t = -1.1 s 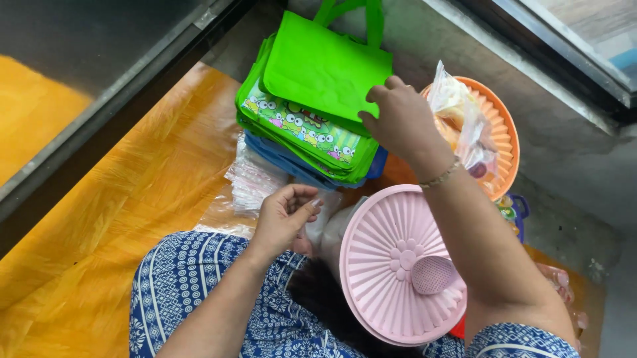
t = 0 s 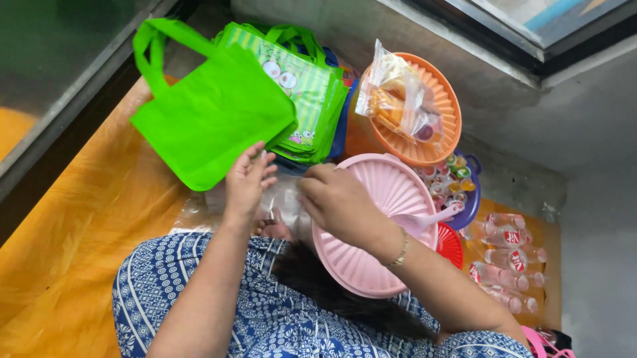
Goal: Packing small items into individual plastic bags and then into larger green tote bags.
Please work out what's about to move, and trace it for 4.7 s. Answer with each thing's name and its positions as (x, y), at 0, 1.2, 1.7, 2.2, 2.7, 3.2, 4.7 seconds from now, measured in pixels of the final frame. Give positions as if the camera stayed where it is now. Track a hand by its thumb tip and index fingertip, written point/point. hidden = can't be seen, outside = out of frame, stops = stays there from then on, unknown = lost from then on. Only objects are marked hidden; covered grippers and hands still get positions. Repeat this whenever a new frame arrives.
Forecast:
green frog-print tote bag: (214, 114) (223, 113) (266, 155) (365, 235) (362, 238) (370, 243) (368, 245)
dark feather duster: (348, 296) (348, 296) (348, 296) (348, 296) (348, 296) (348, 296) outside
pink plastic rice paddle: (422, 222) (404, 213) (424, 223) stops
left hand: (264, 154)/(262, 144) (228, 143)/(224, 135) (181, 162)/(180, 135) (329, 231)/(310, 201) (337, 228)/(320, 207) (344, 228)/(322, 210) (310, 220)/(299, 211)
right hand: (302, 196)/(301, 192) (421, 227)/(425, 206) (363, 169)/(324, 167) (449, 254)/(443, 217) (442, 242)/(440, 225) (453, 269)/(457, 253) (623, 356)/(609, 294)

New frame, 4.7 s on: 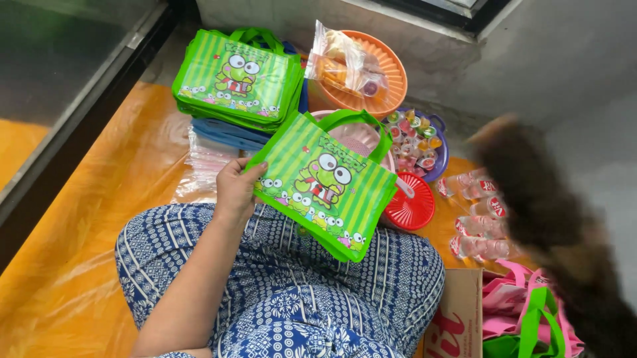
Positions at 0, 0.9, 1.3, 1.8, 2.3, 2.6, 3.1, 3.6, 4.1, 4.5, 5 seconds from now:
green frog-print tote bag: (323, 184) (324, 198) (303, 215) (285, 226) (270, 233) (313, 184) (329, 177) (325, 188) (325, 186) (322, 190) (407, 189)
dark feather duster: (557, 234) (426, 206) (335, 223) (385, 114) (334, 114) (417, 130) (441, 145) (409, 187) (411, 186) (357, 200) (566, 197)
left hand: (267, 166)/(258, 161) (272, 185)/(269, 181) (272, 203)/(283, 170) (223, 227)/(242, 179) (198, 244)/(212, 197) (243, 201)/(243, 151) (289, 190)/(276, 169) (287, 195)/(284, 186) (279, 187)/(280, 192) (282, 186)/(279, 176) (334, 194)/(349, 202)
right hand: (512, 203)/(488, 152) (456, 284)/(461, 255) (404, 297)/(397, 268) (414, 189)/(415, 184) (380, 155)/(388, 158) (423, 208)/(426, 217) (443, 202)/(437, 215) (446, 261)/(442, 229) (448, 261)/(442, 234) (408, 262)/(401, 235) (538, 281)/(551, 265)

